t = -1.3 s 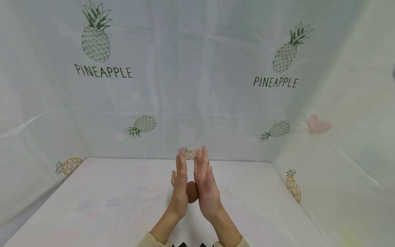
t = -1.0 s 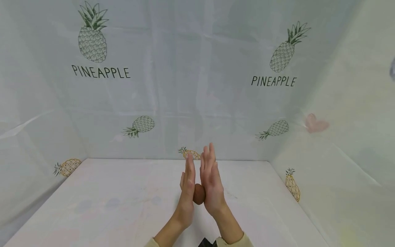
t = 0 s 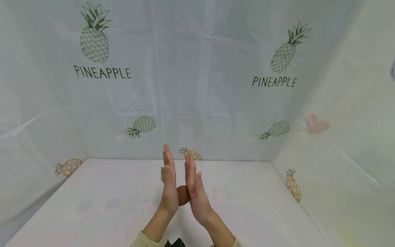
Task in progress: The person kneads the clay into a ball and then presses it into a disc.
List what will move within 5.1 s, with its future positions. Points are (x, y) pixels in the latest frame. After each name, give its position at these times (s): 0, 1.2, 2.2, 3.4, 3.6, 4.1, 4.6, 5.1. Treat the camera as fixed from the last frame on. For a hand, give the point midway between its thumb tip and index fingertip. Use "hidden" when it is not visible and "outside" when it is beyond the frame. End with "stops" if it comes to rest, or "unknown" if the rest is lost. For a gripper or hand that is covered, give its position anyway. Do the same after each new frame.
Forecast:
brown clay ball: (183, 196) (186, 196) (197, 196) (181, 194) (183, 193) (190, 193) (200, 194) (203, 196)
left hand: (165, 156) (167, 157) (184, 165) (158, 156) (163, 157) (177, 161) (190, 166) (192, 168)
right hand: (196, 162) (199, 161) (213, 155) (193, 163) (195, 162) (206, 157) (218, 153) (219, 153)

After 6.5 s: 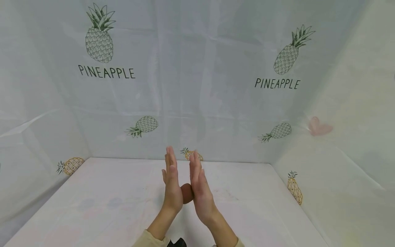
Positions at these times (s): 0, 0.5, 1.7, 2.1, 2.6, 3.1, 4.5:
brown clay ball: (187, 193) (201, 196) (194, 194) (194, 195) (186, 193) (200, 195) (193, 194)
left hand: (171, 158) (190, 167) (181, 163) (181, 163) (169, 157) (187, 166) (180, 162)
right hand: (200, 161) (213, 156) (206, 158) (205, 159) (199, 162) (216, 157) (204, 159)

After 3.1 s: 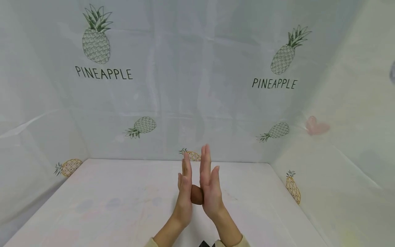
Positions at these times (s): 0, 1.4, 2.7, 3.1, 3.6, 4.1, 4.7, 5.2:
brown clay ball: (197, 195) (190, 194) (184, 194) (185, 192) (193, 193) (183, 192) (195, 193) (196, 192)
left hand: (185, 166) (177, 162) (169, 158) (171, 159) (183, 164) (166, 157) (184, 166) (182, 165)
right hand: (213, 157) (201, 159) (194, 163) (199, 162) (204, 158) (195, 163) (210, 157) (209, 157)

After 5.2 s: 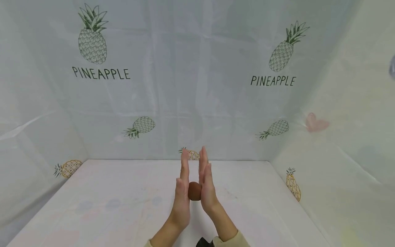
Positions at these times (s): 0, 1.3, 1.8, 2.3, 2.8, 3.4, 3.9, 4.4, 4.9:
brown clay ball: (195, 191) (198, 192) (186, 193) (177, 193) (194, 190) (190, 191) (177, 191) (189, 190) (200, 191)
left hand: (180, 165) (188, 168) (169, 160) (157, 155) (183, 164) (174, 161) (159, 154) (181, 161) (194, 167)
right hand: (207, 156) (212, 154) (197, 159) (188, 166) (211, 155) (200, 158) (186, 166) (202, 158) (215, 152)

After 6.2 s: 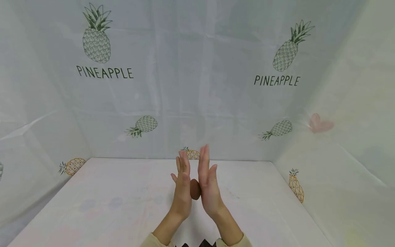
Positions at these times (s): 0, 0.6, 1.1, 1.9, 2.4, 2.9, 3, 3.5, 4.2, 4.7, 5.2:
brown clay ball: (195, 189) (193, 192) (186, 189) (184, 191) (183, 188) (198, 190) (195, 190) (180, 188) (193, 189) (182, 188) (198, 190)
left hand: (182, 163) (181, 163) (174, 159) (167, 158) (167, 156) (187, 167) (183, 165) (165, 155) (180, 165) (166, 155) (187, 167)
right hand: (212, 155) (201, 159) (201, 158) (195, 161) (197, 160) (209, 154) (204, 156) (192, 162) (203, 157) (196, 161) (213, 155)

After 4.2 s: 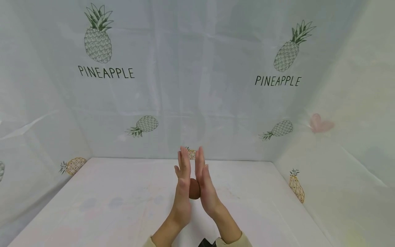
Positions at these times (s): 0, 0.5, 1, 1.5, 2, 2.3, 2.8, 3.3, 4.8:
brown clay ball: (194, 189) (183, 188) (200, 189) (183, 189) (199, 188) (202, 190) (183, 187) (201, 188) (200, 187)
left hand: (182, 165) (168, 155) (188, 167) (167, 155) (187, 165) (192, 171) (166, 155) (189, 168) (188, 166)
right hand: (204, 157) (197, 162) (214, 155) (195, 162) (214, 154) (213, 154) (195, 162) (215, 154) (212, 154)

